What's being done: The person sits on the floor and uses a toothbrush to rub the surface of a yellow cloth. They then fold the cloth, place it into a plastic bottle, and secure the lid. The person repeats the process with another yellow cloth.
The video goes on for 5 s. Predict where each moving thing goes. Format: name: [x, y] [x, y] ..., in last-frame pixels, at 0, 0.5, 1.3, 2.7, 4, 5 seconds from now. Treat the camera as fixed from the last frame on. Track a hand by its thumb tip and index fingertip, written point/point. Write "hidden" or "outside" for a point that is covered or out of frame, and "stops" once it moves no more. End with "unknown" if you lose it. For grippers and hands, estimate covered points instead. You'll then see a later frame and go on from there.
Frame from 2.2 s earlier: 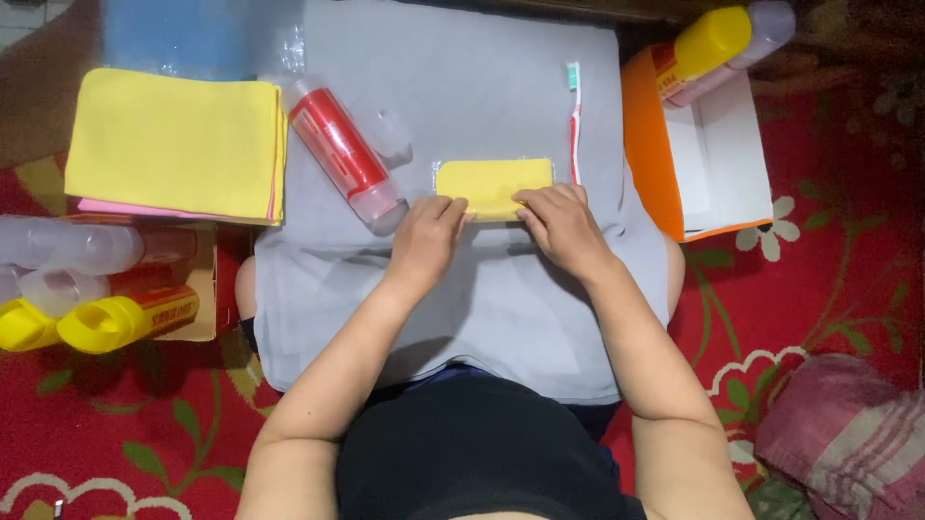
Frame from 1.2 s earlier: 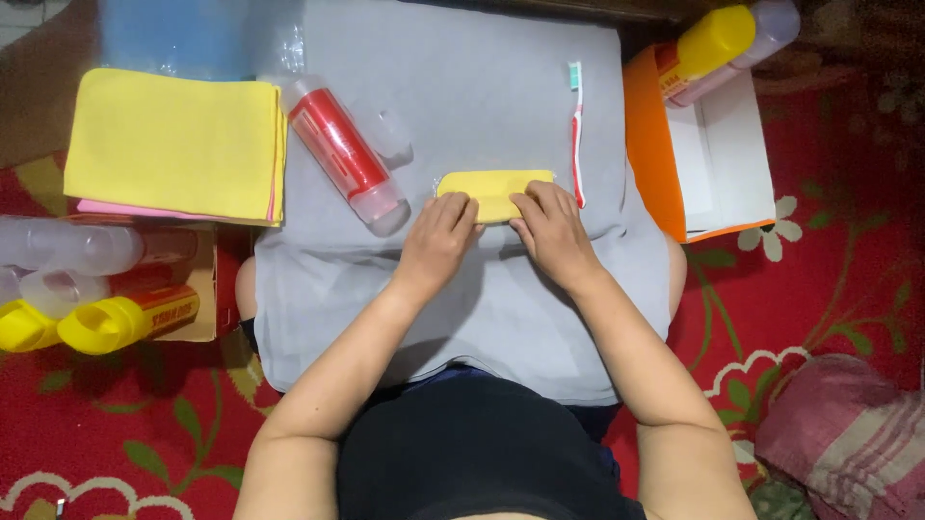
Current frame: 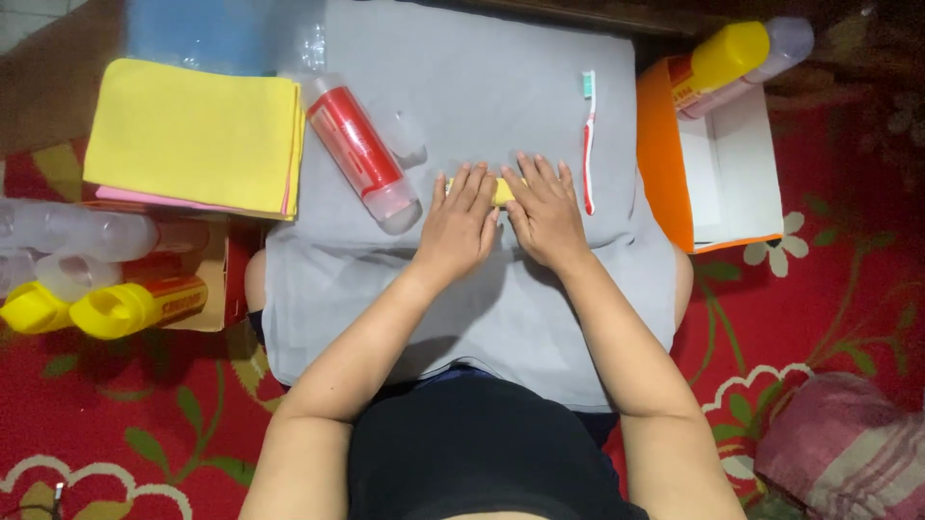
yellow cloth in clear plastic wrap: [502, 191] [498, 193] [499, 189] [466, 200] [418, 205] [426, 206]
clear plastic bottle with red label: [358, 152] [359, 153] [373, 149] [402, 175] [371, 168] [379, 170]
translucent plastic lid: [402, 136] [402, 136] [402, 136] [402, 136] [432, 99] [491, 170]
left hand: [495, 211]/[493, 175] [388, 167]/[390, 153] [419, 142]/[411, 136] [451, 172]/[445, 162] [395, 164]/[408, 167] [416, 171]/[418, 169]
right hand: [507, 201]/[503, 169] [506, 204]/[503, 169] [506, 204]/[507, 166] [486, 218]/[490, 171] [430, 130]/[445, 72] [473, 194]/[501, 144]

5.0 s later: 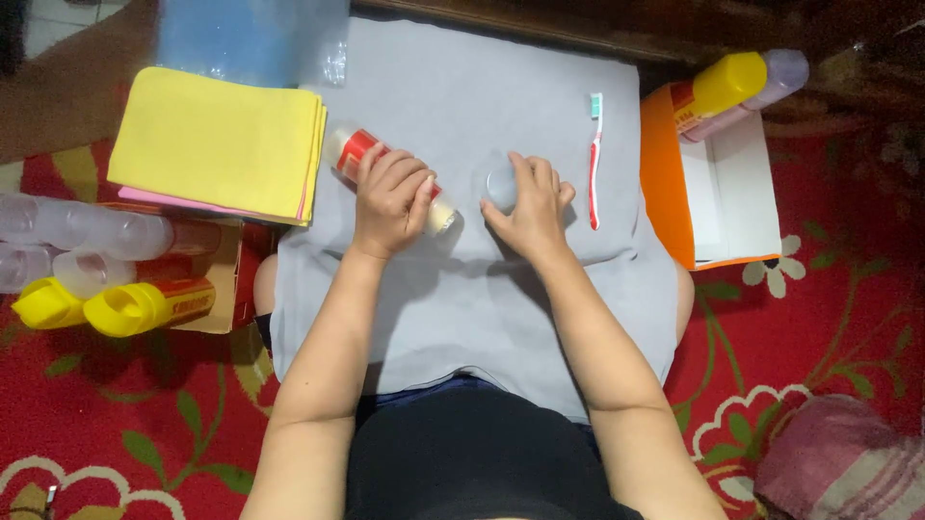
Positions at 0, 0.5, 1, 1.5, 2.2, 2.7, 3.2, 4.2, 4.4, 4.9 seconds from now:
yellow cloth in clear plastic wrap: [439, 215] [451, 204] [461, 215] [456, 228] [486, 266] [485, 265] [482, 268] [511, 200] [507, 189] [498, 167]
clear plastic bottle with red label: [393, 181] [402, 179] [403, 184] [404, 185] [456, 222] [455, 221] [452, 223] [493, 190] [493, 173] [484, 195]
translucent plastic lid: [502, 183] [483, 223] [473, 223] [465, 234] [492, 279] [491, 275] [488, 275] [523, 200] [517, 167] [500, 166]
left hand: [431, 181]/[432, 180] [432, 165]/[441, 168] [449, 176]/[448, 177] [433, 177]/[453, 189] [456, 206]/[492, 221] [456, 207]/[495, 218] [459, 209]/[491, 222] [459, 175]/[495, 157] [479, 205]/[478, 152] [484, 212]/[454, 163]
right hand: [484, 206]/[512, 159] [468, 248]/[495, 197] [458, 246]/[491, 201] [449, 261]/[485, 217] [508, 294]/[556, 196] [514, 274]/[539, 188] [515, 270]/[531, 186] [478, 230]/[527, 195] [503, 196]/[519, 163] [483, 218]/[539, 173]

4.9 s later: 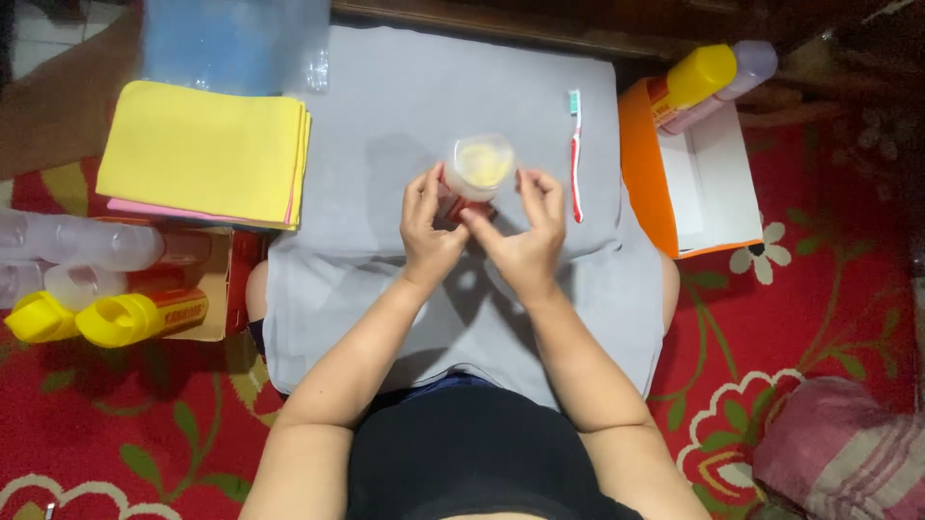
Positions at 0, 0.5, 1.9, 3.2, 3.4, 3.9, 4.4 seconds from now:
clear plastic bottle with red label: [468, 192] [472, 187] [699, 125] [717, 124] [720, 123] [725, 124] [726, 129]
translucent plastic lid: [481, 163] [492, 170] [730, 105] [747, 101] [752, 99] [756, 100] [768, 107]
left hand: [469, 210]/[437, 162] [457, 226]/[437, 174] [444, 192]/[419, 152] stops
right hand: [468, 214]/[519, 169] [457, 209]/[507, 178] [682, 132]/[723, 126] [702, 131]/[744, 122] [704, 128]/[747, 120] [704, 131]/[754, 120] [705, 150]/[776, 132]

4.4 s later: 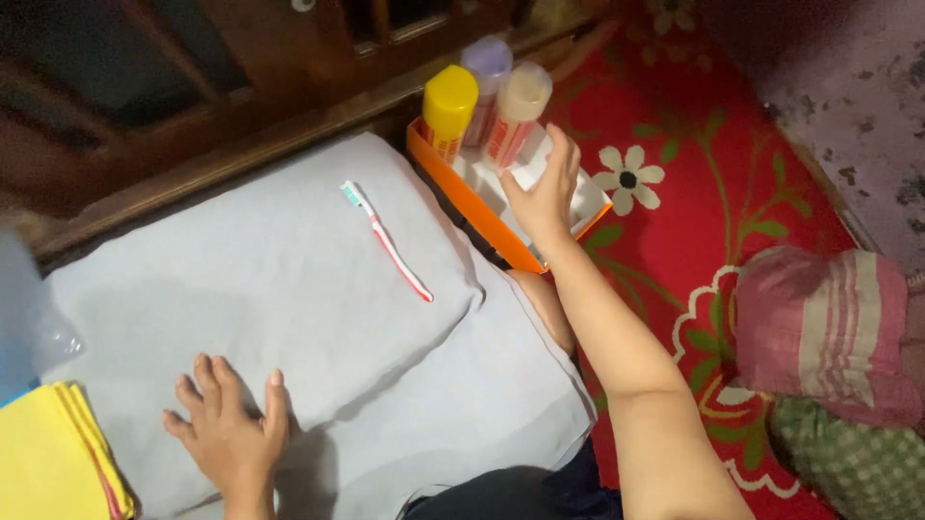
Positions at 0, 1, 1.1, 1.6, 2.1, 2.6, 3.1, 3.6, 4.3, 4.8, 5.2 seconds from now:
yellow cloth: [46, 462] [46, 462] [46, 462] [46, 462] [46, 462] [46, 462] [47, 454] [27, 474] [54, 464] [42, 475] [39, 482]
left hand: [272, 379]/[217, 362] [287, 385]/[233, 366] [288, 387]/[234, 365] [286, 386]/[232, 365] [268, 383]/[231, 361] [19, 448]/[11, 411] [39, 421]/[58, 407] [9, 446]/[27, 441] outside outside outside
right hand: [502, 173]/[548, 128] [351, 330]/[347, 277] [350, 332]/[346, 277] [345, 333]/[345, 275] [348, 331]/[346, 274] [343, 335]/[342, 276] [341, 333]/[342, 274] [341, 331]/[341, 274] [331, 329]/[325, 278] [91, 391]/[76, 376] [68, 395]/[67, 390]

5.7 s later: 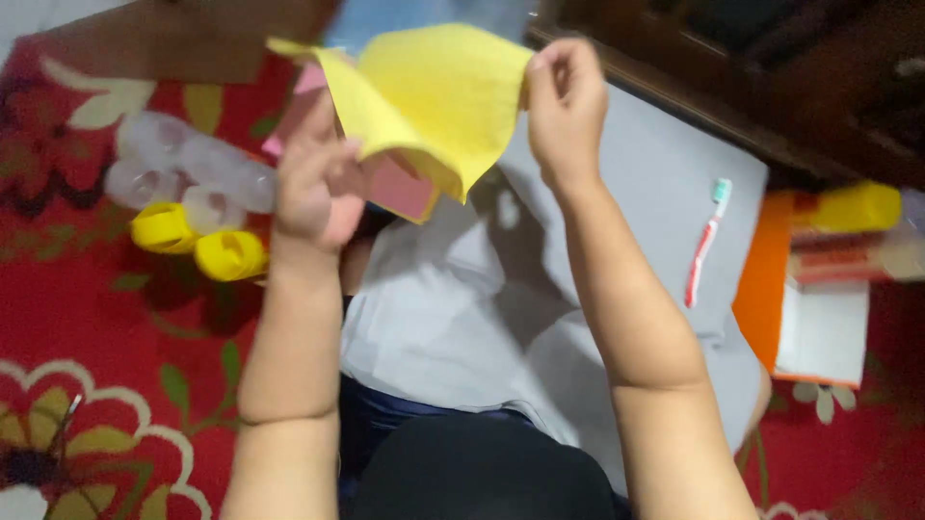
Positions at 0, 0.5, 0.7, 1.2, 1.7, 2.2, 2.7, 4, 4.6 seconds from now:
yellow cloth: [426, 104] [611, 171] [600, 176] [596, 197] [594, 193] [594, 193] [589, 194] [602, 195] [599, 196]
left hand: [359, 141]/[357, 68] [482, 203]/[492, 167] [483, 214]/[491, 180] [479, 232]/[478, 192] [512, 206]/[519, 172] [481, 196]/[477, 176] [506, 147]/[494, 133] [529, 222]/[520, 182] [514, 168]/[514, 147]
right hand: [539, 60]/[539, 67] [715, 263]/[717, 263] [702, 268]/[702, 266] [695, 293]/[698, 292] [644, 268]/[667, 253] [664, 279]/[675, 266] [710, 173]/[714, 167] [628, 247]/[651, 223] [690, 270]/[714, 254]

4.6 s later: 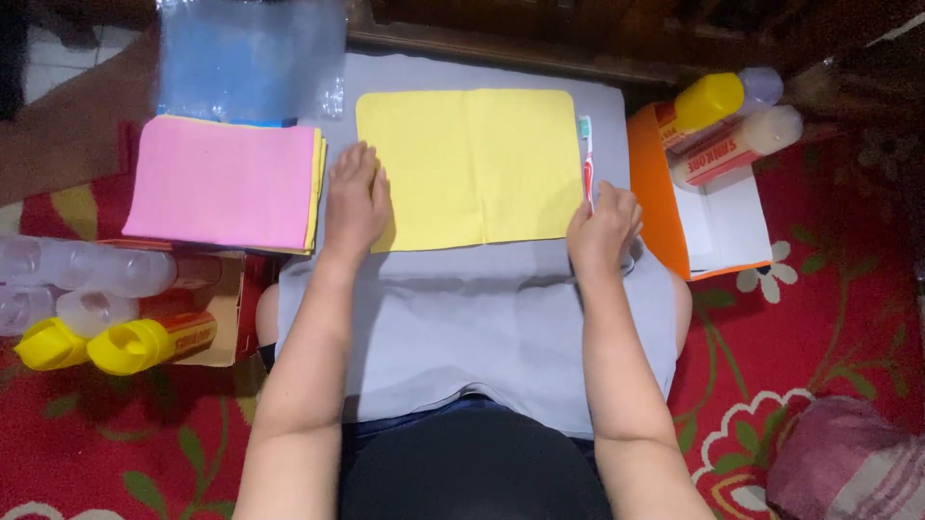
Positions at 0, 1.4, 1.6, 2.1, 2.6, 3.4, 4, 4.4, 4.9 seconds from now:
red and white toothbrush: [587, 176] [407, 149] [406, 149] [404, 152] [407, 153] [485, 154] [549, 154] [567, 153] [504, 155]
left hand: [381, 171]/[375, 150] [389, 156]/[374, 120] stops
right hand: [586, 208]/[599, 187] [420, 191]/[420, 161] [422, 194]/[419, 160] [416, 183]/[410, 158] [418, 185]/[413, 159] [490, 182]/[487, 158] [548, 183]/[550, 158] [565, 180]/[568, 157] [510, 186]/[508, 159]

